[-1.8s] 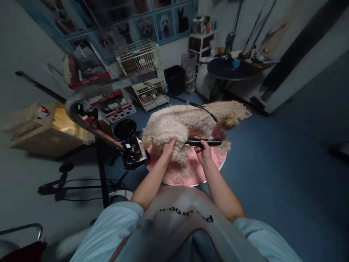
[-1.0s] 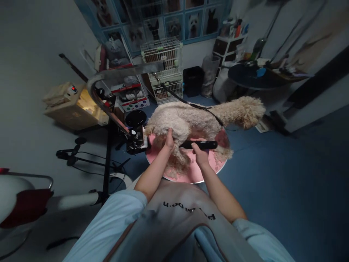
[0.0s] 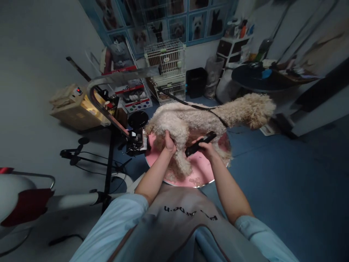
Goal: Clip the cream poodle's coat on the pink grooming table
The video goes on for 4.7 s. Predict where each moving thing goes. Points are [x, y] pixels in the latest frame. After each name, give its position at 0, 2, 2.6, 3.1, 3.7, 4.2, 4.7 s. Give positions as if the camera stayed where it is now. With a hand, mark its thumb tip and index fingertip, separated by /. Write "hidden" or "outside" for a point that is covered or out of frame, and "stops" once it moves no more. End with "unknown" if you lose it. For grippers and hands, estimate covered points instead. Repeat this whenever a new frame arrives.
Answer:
black electric hair clipper: [201, 143] [158, 143] [160, 141] [176, 139] [177, 146] [179, 154] [185, 137]
cream poodle: [192, 122] hidden [182, 122] [181, 119] [187, 120] [194, 121] hidden
right hand: [198, 144]/[196, 140] [157, 152]/[161, 145] [156, 150]/[163, 142] [165, 147]/[172, 143] [170, 153]/[176, 149] [176, 153]/[178, 151] [177, 138]/[181, 136]

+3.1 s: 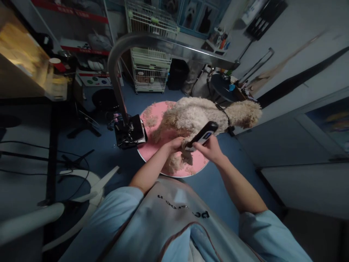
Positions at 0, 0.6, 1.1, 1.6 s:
black electric hair clipper: [202, 136] [199, 142] [197, 149] [203, 134]
left hand: [191, 142]/[190, 142] [187, 138]/[189, 138] [176, 136]/[181, 142] unknown
right hand: [191, 143]/[195, 139] [194, 149]/[196, 145] [197, 149]/[194, 147] [198, 134]/[199, 132]

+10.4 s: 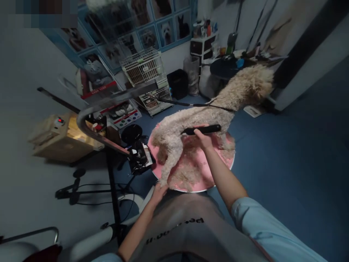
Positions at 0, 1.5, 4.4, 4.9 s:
black electric hair clipper: [202, 130] hidden [222, 187] [227, 185]

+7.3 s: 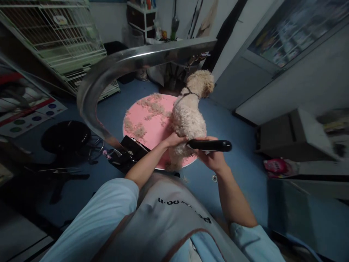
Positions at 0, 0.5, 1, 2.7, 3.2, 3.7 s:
black electric hair clipper: [210, 146] [204, 149] [192, 159] [194, 162] [188, 161] [178, 169]
right hand: [197, 150]/[200, 140] [192, 153]/[198, 144] [186, 161]/[188, 152] [184, 161]/[190, 156] [180, 163]/[184, 158] [176, 170]/[177, 162]

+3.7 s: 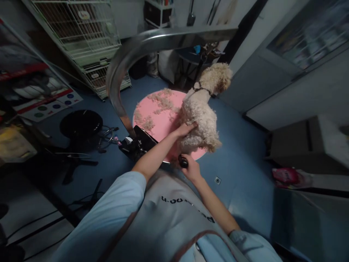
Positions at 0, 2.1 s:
black electric hair clipper: [183, 162] [201, 151]
left hand: [198, 121]/[196, 119] [195, 124]/[195, 127]
right hand: [181, 162]/[183, 154] [187, 154]/[191, 147]

